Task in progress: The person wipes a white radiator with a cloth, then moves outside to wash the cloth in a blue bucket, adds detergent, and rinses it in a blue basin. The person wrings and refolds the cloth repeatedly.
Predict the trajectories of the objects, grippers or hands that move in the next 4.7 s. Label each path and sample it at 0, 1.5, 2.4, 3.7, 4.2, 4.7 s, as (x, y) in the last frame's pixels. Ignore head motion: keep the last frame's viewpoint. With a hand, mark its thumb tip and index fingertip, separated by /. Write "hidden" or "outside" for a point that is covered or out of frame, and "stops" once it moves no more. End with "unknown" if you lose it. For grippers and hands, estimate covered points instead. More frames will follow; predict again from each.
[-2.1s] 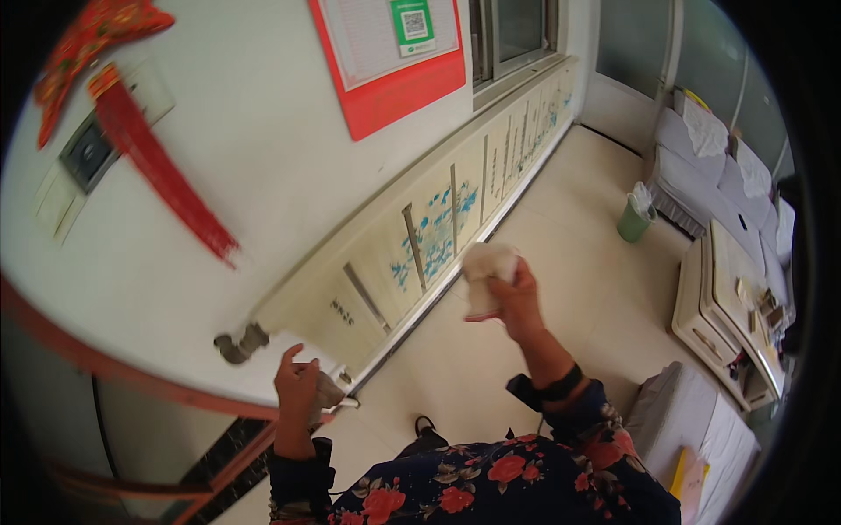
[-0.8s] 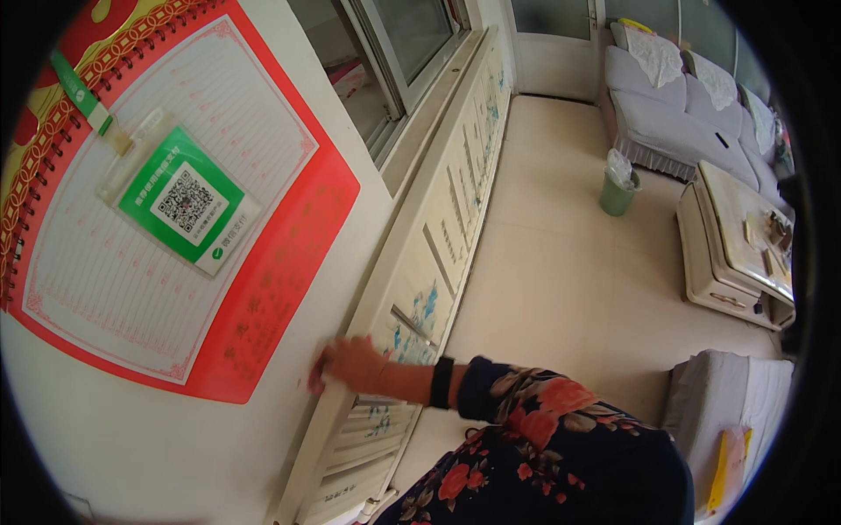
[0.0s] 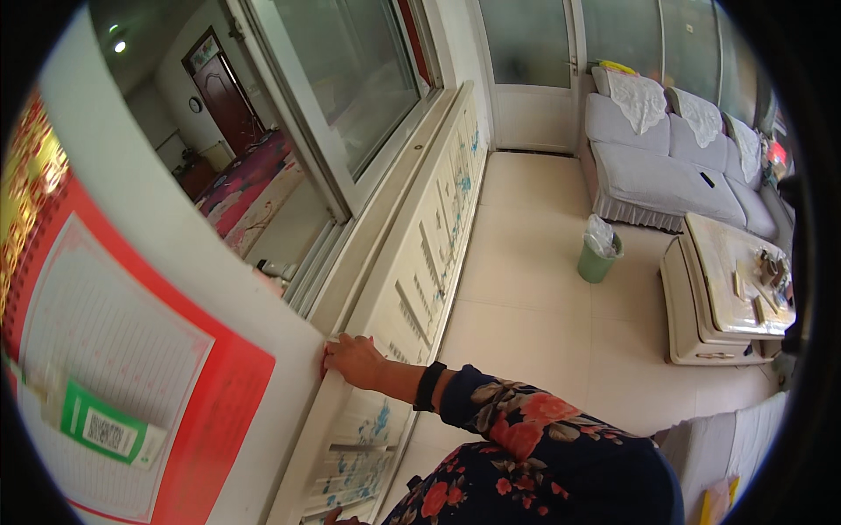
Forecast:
white cloth with pink trim: (328, 354) (363, 283) (380, 251) (391, 226) (417, 175) (413, 193)
crumpled gray rag: hidden hidden (517, 491) hidden (586, 309) (531, 353)
left hand: (355, 521)/(341, 510) (584, 447)/(565, 446) (494, 487)/(481, 492) (709, 136)/(700, 113) (560, 307)/(545, 318) (507, 344)/(495, 350)
right hand: (342, 371)/(334, 373) (377, 295)/(365, 293) (394, 246)/(380, 253) (405, 227)/(395, 228) (425, 180)/(416, 180) (430, 196)/(415, 193)

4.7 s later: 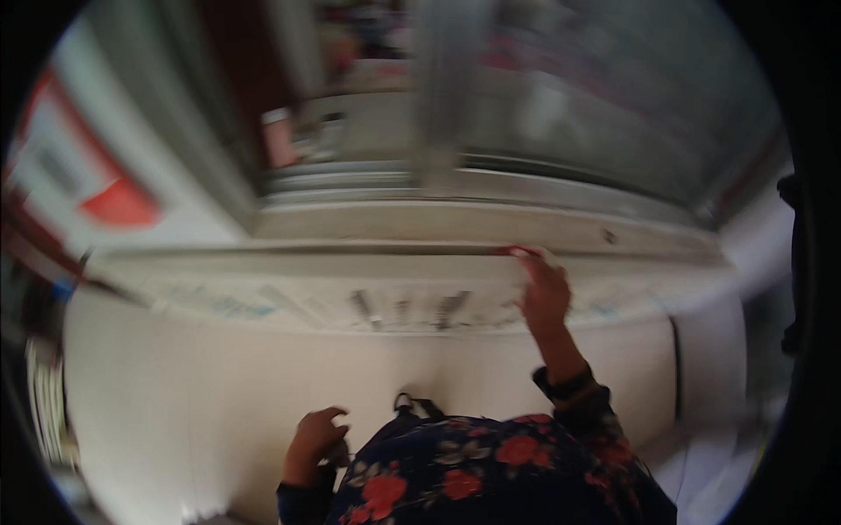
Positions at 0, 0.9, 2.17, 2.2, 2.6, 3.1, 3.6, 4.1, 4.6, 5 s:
white cloth with pink trim: (528, 255) (656, 258) (712, 262) (713, 262) (723, 263) (718, 264) (722, 263) (712, 264) (658, 260) (676, 270)
crumpled gray rag: (338, 454) hidden hidden hidden (563, 316) (555, 324) (553, 320) (581, 313) (559, 374) (489, 442)
left hand: (347, 428)/(343, 415) (459, 369)/(453, 351) (583, 288)/(573, 265) (587, 285)/(577, 260) (568, 281)/(550, 261) (559, 281)/(543, 262) (560, 276)/(543, 257) (588, 277)/(569, 258) (563, 345)/(551, 332) (488, 412)/(475, 408)
right hand: (536, 282)/(526, 259) (642, 267)/(648, 252) (705, 274)/(707, 259) (707, 275)/(709, 259) (719, 271)/(719, 259) (711, 273)/(715, 259) (717, 273)/(721, 265) (708, 272)/(710, 258) (654, 287)/(657, 266) (682, 268)/(683, 253)

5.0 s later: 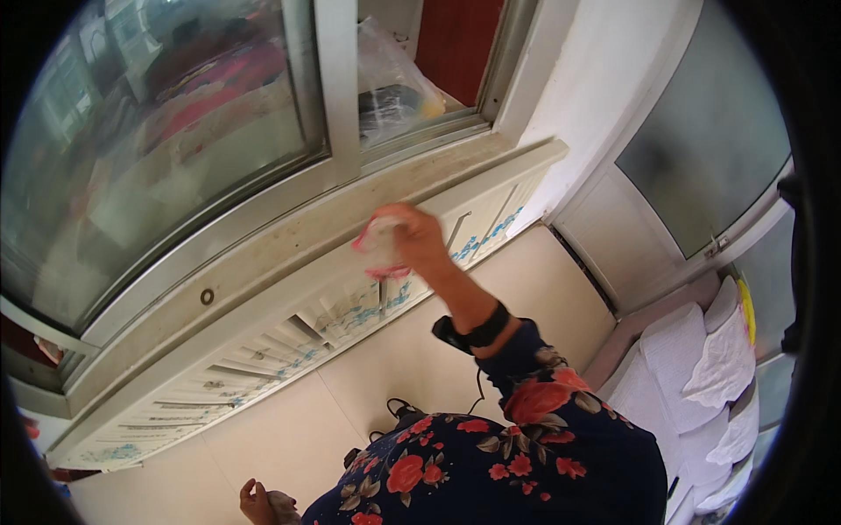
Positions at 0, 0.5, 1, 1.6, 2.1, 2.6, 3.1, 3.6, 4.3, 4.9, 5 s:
white cloth with pink trim: (381, 244) (367, 239) (249, 313) (146, 375) (116, 400) (82, 420) (73, 432) (59, 449) (60, 445) (57, 455) (59, 455)
crumpled gray rag: (282, 507) (307, 501) (301, 513) outside outside outside outside outside stops
left hand: (259, 483)/(256, 480) (281, 476)/(275, 473) (276, 494)/(269, 492) outside outside outside outside outside outside stops
right hand: (397, 232)/(380, 214) (372, 254)/(358, 238) (266, 331)/(241, 325) (159, 387)/(143, 385) (131, 403)/(114, 406) (91, 420)/(80, 424) (82, 437)/(75, 439) (69, 455)/(63, 457) (70, 450)/(64, 452) (68, 459)/(62, 458) (71, 458)/(65, 456)

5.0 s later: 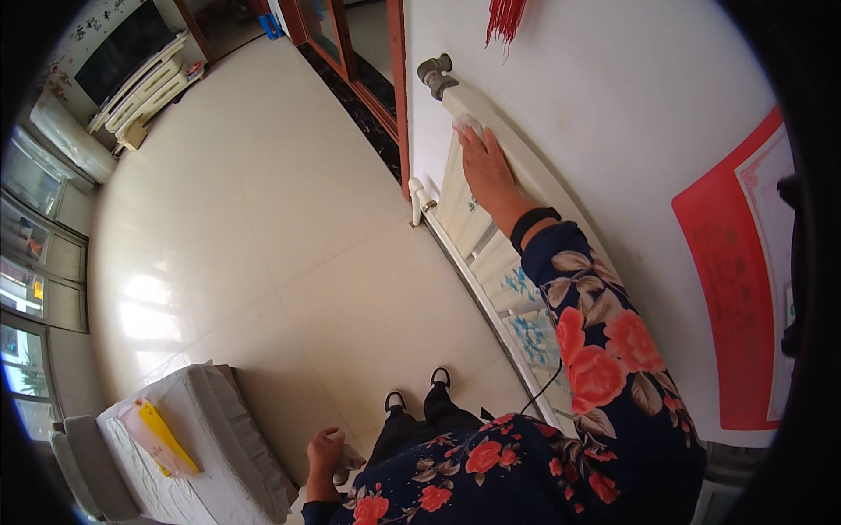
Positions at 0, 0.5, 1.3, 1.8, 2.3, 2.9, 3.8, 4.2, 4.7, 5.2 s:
white cloth with pink trim: (467, 126) (493, 169) (472, 217) (459, 223) (499, 220) (535, 263) (538, 323) (560, 334) (527, 324) (516, 333)
crumpled gray rag: (348, 461) (339, 446) (313, 473) (317, 442) (331, 355) (327, 384) (364, 343) (382, 323) (369, 352) (372, 388)
left hand: (341, 434)/(334, 429) (334, 419)/(327, 414) (310, 450)/(306, 449) (318, 418)/(314, 420) (338, 330)/(333, 329) (334, 353)/(327, 353) (328, 332)/(320, 331) (394, 298)/(390, 294) (377, 328)/(372, 323) (375, 375)/(366, 372)
right hand: (476, 171)/(469, 146) (497, 208)/(489, 183) (479, 238)/(469, 223) (465, 244)/(458, 229) (512, 234)/(507, 221) (541, 276)/(538, 262) (537, 335)/(540, 324) (565, 335)/(565, 326) (532, 324)/(535, 320) (521, 329)/(517, 326)

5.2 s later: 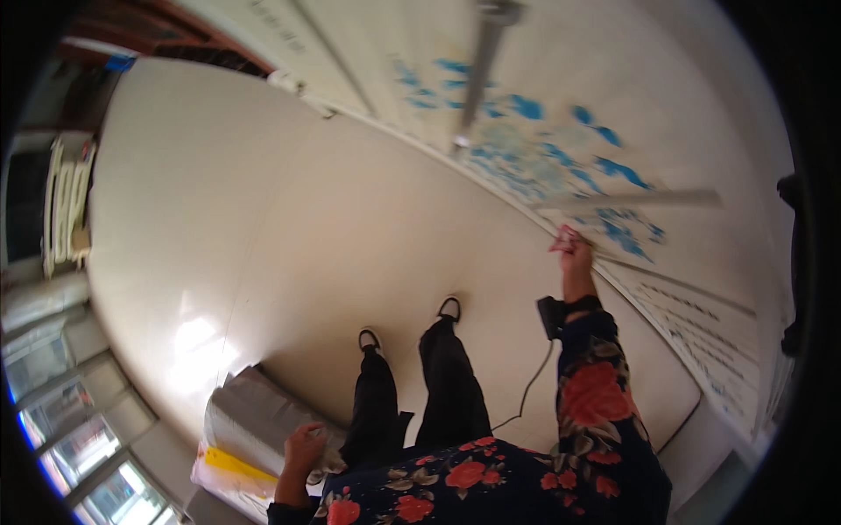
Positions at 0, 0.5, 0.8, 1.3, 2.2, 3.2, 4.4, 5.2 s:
white cloth with pink trim: (566, 240) (528, 183) (407, 264) (235, 394) (100, 345) (108, 395) (107, 391) (111, 402)
crumpled gray rag: (328, 455) (339, 449) (322, 421) (252, 414) (128, 374) hidden hidden hidden
left hand: (327, 437)/(320, 427) (332, 425)/(327, 414) (308, 391)/(289, 364) (233, 405)/(228, 371) (108, 359)/(108, 354) (112, 409)/(106, 398) (107, 396)/(109, 389) (118, 406)/(113, 401)
right hand: (573, 233)/(566, 225) (536, 183)/(535, 172) (435, 278)/(404, 230) (220, 407)/(205, 375) (73, 322)/(72, 320) (97, 393)/(103, 381) (100, 393)/(106, 390) (109, 406)/(109, 406)

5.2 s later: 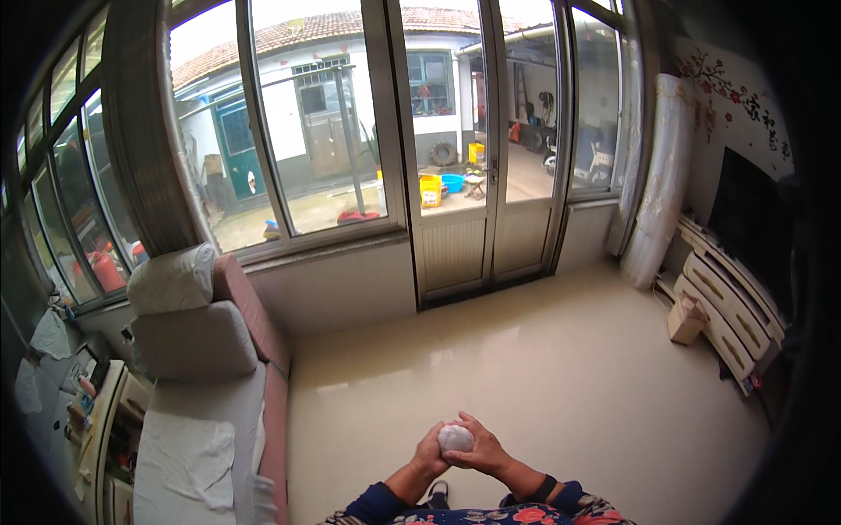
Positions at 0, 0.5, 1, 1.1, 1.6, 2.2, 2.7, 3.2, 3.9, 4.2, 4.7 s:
white cloth with pink trim: (455, 438) (601, 384) (572, 267) (564, 256) (572, 261) (551, 236) (541, 229) (505, 213) (487, 205) (487, 202) (488, 196)
metal-framed glass door with lever handle: (447, 164) (447, 164) (447, 164) (447, 164) (468, 154) (450, 154) (445, 150) (441, 156) (416, 176) (400, 181) (378, 192)
left hand: (440, 421)/(460, 423) (504, 325)/(505, 334) (487, 214)/(483, 213) (488, 202)/(482, 196) (488, 184)/(484, 176) (480, 193)/(474, 195) (480, 188)/(476, 190) (471, 174)/(468, 177) (433, 165)/(428, 168) (416, 166)/(410, 169) (389, 170)/(383, 174)
right hand: (445, 457)/(452, 425) (602, 376)/(602, 373) (578, 265)/(574, 264) (569, 253)/(565, 254) (575, 255)/(574, 258) (553, 232)/(550, 235) (541, 225)/(539, 228) (505, 209)/(505, 214) (486, 203)/(486, 206) (487, 200)/(488, 204) (490, 193)/(493, 197)

